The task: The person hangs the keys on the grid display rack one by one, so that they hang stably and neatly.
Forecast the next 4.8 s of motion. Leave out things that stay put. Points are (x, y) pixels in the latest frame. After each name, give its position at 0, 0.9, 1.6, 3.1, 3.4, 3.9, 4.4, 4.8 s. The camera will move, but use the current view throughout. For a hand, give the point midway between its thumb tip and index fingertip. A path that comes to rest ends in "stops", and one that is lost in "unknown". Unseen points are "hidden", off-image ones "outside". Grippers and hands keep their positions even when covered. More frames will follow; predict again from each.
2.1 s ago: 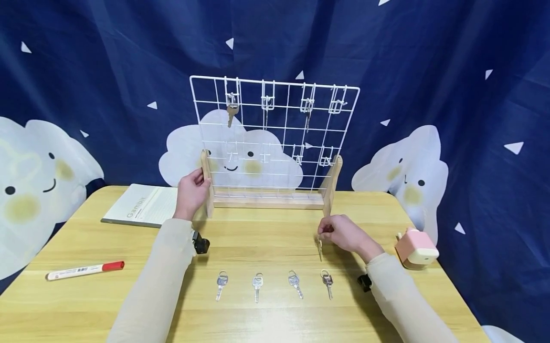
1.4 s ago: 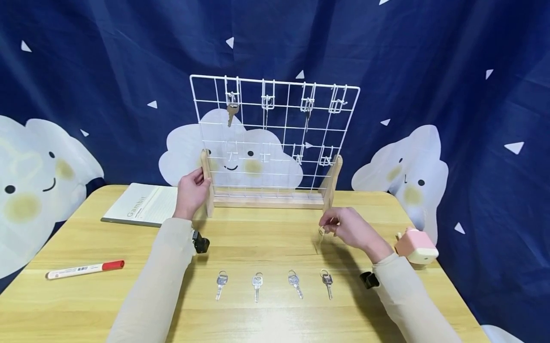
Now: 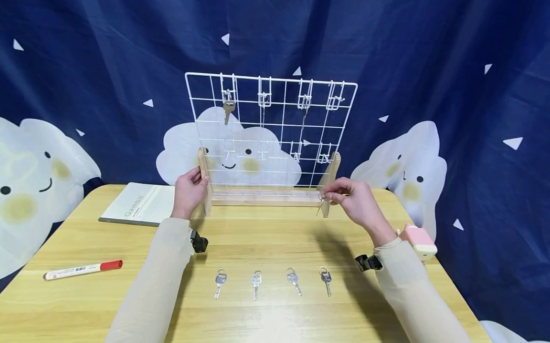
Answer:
silver key with ring: (321, 201) (327, 164) (332, 139) (333, 111) stops
right hand: (324, 194) (331, 154) (338, 125) (346, 112) (338, 140) (315, 179) (288, 209) (270, 223)

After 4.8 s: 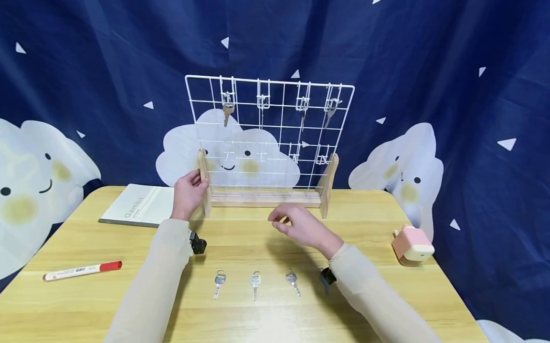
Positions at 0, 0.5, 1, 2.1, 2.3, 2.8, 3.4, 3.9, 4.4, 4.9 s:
silver key with ring: (219, 282) (219, 282) (219, 282) (219, 282) (220, 280) (232, 269) (241, 244) (243, 233) (241, 219) (239, 208)
right hand: (269, 224) (242, 244) (224, 264) (218, 277) (224, 272) (231, 260) (238, 240) (240, 227) (238, 213) (236, 201)

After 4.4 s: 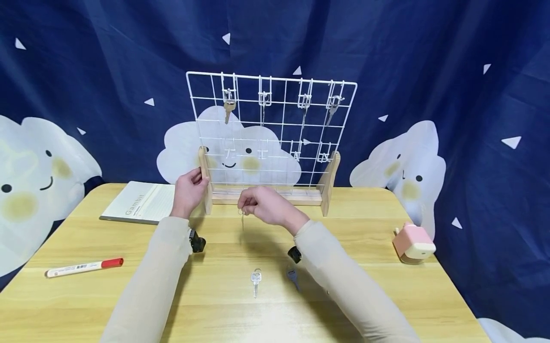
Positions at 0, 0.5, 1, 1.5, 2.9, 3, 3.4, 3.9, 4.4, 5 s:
silver key with ring: (242, 217) (240, 206) (236, 194) (233, 188) (231, 167) stops
right hand: (240, 211) (237, 199) (233, 187) (229, 178) (229, 156) (229, 157) (233, 169) (248, 200) (259, 221) (267, 241)

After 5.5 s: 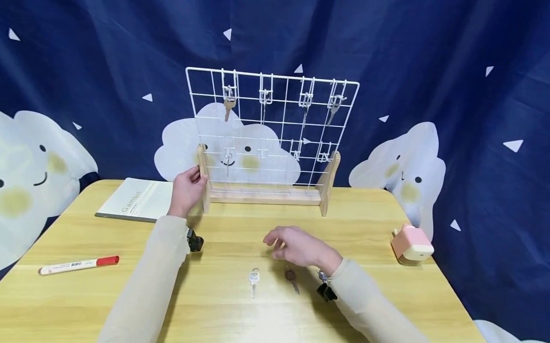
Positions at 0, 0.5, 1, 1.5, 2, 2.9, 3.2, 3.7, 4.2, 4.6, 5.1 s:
silver key with ring: (253, 281) (253, 281) (253, 281) (253, 283) (249, 286) (251, 288) (248, 278) (253, 264) (255, 248) (258, 239) (260, 228)
right hand: (266, 251) (256, 257) (252, 273) (254, 276) (258, 279) (255, 278) (250, 268) (251, 255) (253, 242) (256, 233) (258, 219)

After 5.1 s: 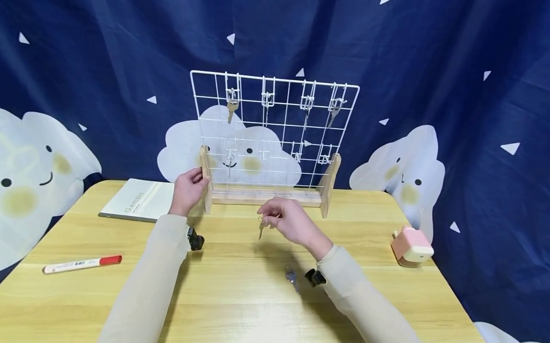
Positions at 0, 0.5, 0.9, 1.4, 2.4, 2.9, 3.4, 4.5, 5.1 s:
silver key with ring: (261, 228) (260, 211) (260, 204) (262, 183) (265, 167) stops
right hand: (260, 219) (259, 204) (259, 193) (262, 172) (266, 158) (268, 180) (281, 226) (291, 270) (290, 275)

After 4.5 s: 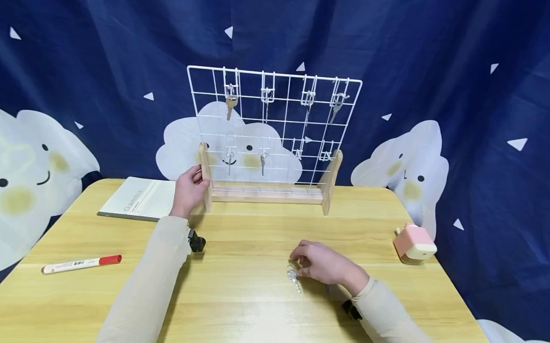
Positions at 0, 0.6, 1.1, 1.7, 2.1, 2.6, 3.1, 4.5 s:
silver key with ring: (294, 277) (293, 279) (293, 278) (291, 276) (289, 270) (291, 263) (291, 255) (298, 208)
right hand: (293, 269) (291, 274) (290, 271) (288, 269) (289, 263) (292, 256) (292, 247) (300, 202)

